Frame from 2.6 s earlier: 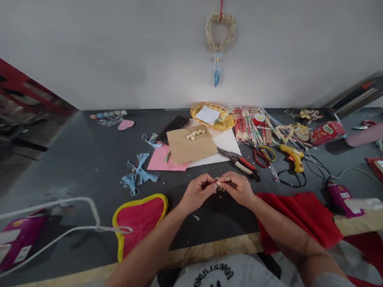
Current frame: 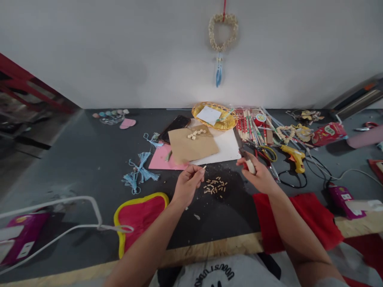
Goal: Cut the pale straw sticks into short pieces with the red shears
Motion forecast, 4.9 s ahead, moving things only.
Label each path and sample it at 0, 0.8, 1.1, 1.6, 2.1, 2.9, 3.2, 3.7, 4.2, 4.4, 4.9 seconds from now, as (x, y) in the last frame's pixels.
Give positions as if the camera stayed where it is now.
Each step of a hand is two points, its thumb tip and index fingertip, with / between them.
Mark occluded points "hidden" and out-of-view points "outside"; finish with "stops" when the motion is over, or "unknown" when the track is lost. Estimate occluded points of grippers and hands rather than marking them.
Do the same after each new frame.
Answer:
red-handled shears: (248, 161) (223, 172) (223, 172) (223, 175) (224, 175) (226, 172) stops
pale straw stick: (203, 169) (199, 170) (200, 172) (200, 175) (200, 177) (204, 175) (204, 176) (203, 174) stops
left hand: (205, 169)/(202, 175) (204, 171)/(199, 175) (205, 172)/(200, 176) (206, 177)/(202, 183) (208, 179)/(205, 183) (207, 174)/(205, 179) (207, 176)/(205, 181) (206, 173)/(204, 175) stops
right hand: (243, 171)/(238, 162) (232, 182)/(223, 176) (231, 182)/(224, 177) (231, 183)/(224, 165) (230, 179)/(223, 165) (234, 179)/(226, 163) stops

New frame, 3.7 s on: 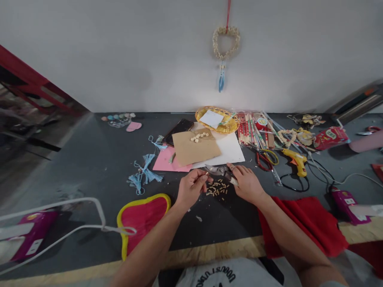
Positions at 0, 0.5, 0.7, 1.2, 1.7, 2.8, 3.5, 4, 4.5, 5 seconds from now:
red-handled shears: (227, 174) (227, 176) (227, 175) (228, 175) (227, 175) (227, 178) (228, 177) (232, 166) (236, 163) (236, 163)
pale straw stick: (205, 175) (206, 177) (206, 178) (207, 175) (207, 178) (207, 181) (206, 178) (205, 174) (218, 182) (219, 183)
left hand: (209, 175)/(207, 177) (209, 176)/(207, 182) (209, 176)/(207, 182) (209, 175)/(208, 180) (210, 177)/(206, 183) (207, 181)/(207, 187) (209, 177)/(204, 182) (204, 177)/(204, 181) (217, 184)/(218, 186) (217, 185)/(220, 189)
right hand: (235, 180)/(227, 165) (235, 181)/(227, 168) (235, 180)/(227, 166) (236, 180)/(228, 167) (237, 182)/(227, 166) (235, 183)/(226, 171) (234, 178)/(227, 168) (235, 174)/(234, 159) (227, 179)/(224, 184) (223, 184)/(224, 188)

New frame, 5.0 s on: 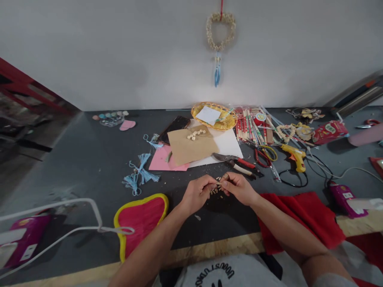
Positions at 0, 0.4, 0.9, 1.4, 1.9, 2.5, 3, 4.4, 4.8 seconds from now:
pale straw stick: (217, 182) (219, 184) (204, 171) (205, 171) (207, 172) (209, 173) (215, 179) (216, 182) (215, 182)
left hand: (214, 184)/(218, 188) (220, 189)/(220, 193) (205, 172)/(204, 172) (205, 171)/(205, 171) (206, 172)/(207, 172) (210, 174)/(212, 172) (217, 178)/(217, 180) (219, 182)/(218, 185) (218, 183)/(216, 183)
right hand: (220, 182)/(222, 186) (223, 182)/(223, 187) (229, 177)/(222, 179) (226, 178)/(223, 179) (219, 177)/(217, 173) (222, 176)/(218, 178) (221, 180)/(219, 178) (220, 182)/(218, 183) (220, 183)/(217, 182)

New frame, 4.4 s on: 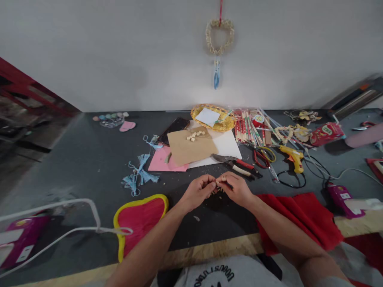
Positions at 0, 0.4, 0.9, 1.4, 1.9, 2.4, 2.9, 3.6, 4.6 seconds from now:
red-handled shears: (233, 162) (233, 162) (233, 162) (233, 162) (233, 162) (233, 162) (233, 162) (233, 162) (244, 156)
pale straw stick: (215, 183) (214, 183) (215, 183) (216, 183) (215, 183) (215, 183) (216, 183) (210, 175) (203, 169)
left hand: (218, 183)/(217, 186) (217, 184)/(215, 183) (218, 184)/(215, 186) (218, 184)/(216, 186) (217, 184)/(215, 186) (217, 184)/(215, 187) (217, 184)/(217, 185) (211, 176)/(210, 180) (205, 170)/(204, 173)
right hand: (220, 183)/(217, 183) (219, 183)/(216, 183) (219, 184)/(217, 183) (219, 184)/(218, 184) (219, 184)/(217, 184) (219, 184)/(217, 184) (219, 184)/(218, 184) (221, 182)/(216, 184) (240, 174)/(242, 172)

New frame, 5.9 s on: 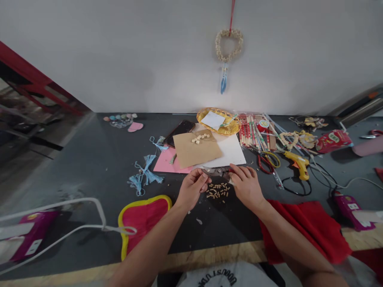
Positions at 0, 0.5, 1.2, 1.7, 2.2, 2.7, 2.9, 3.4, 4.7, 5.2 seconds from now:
red-handled shears: (229, 173) (228, 178) (227, 178) (228, 181) (229, 174) (229, 178) (229, 179) (229, 175) (229, 179) (228, 175)
pale straw stick: (202, 174) (204, 178) (204, 180) (207, 185) (207, 178) (206, 181) (207, 181) (208, 178) (206, 181) (205, 176)
left hand: (209, 174)/(205, 178) (211, 178)/(208, 183) (211, 182)/(208, 186) (210, 187)/(211, 188) (211, 178)/(208, 181) (210, 180)/(205, 184) (210, 182)/(204, 184) (212, 178)/(207, 181) (211, 183)/(206, 187) (210, 176)/(207, 180)
right hand: (235, 181)/(228, 176) (232, 184)/(229, 168) (234, 181)/(227, 169) (233, 181)/(225, 170) (235, 177)/(230, 165) (236, 181)/(227, 166) (234, 181)/(227, 168) (234, 178)/(229, 166) (233, 180)/(226, 169) (234, 180)/(228, 166)

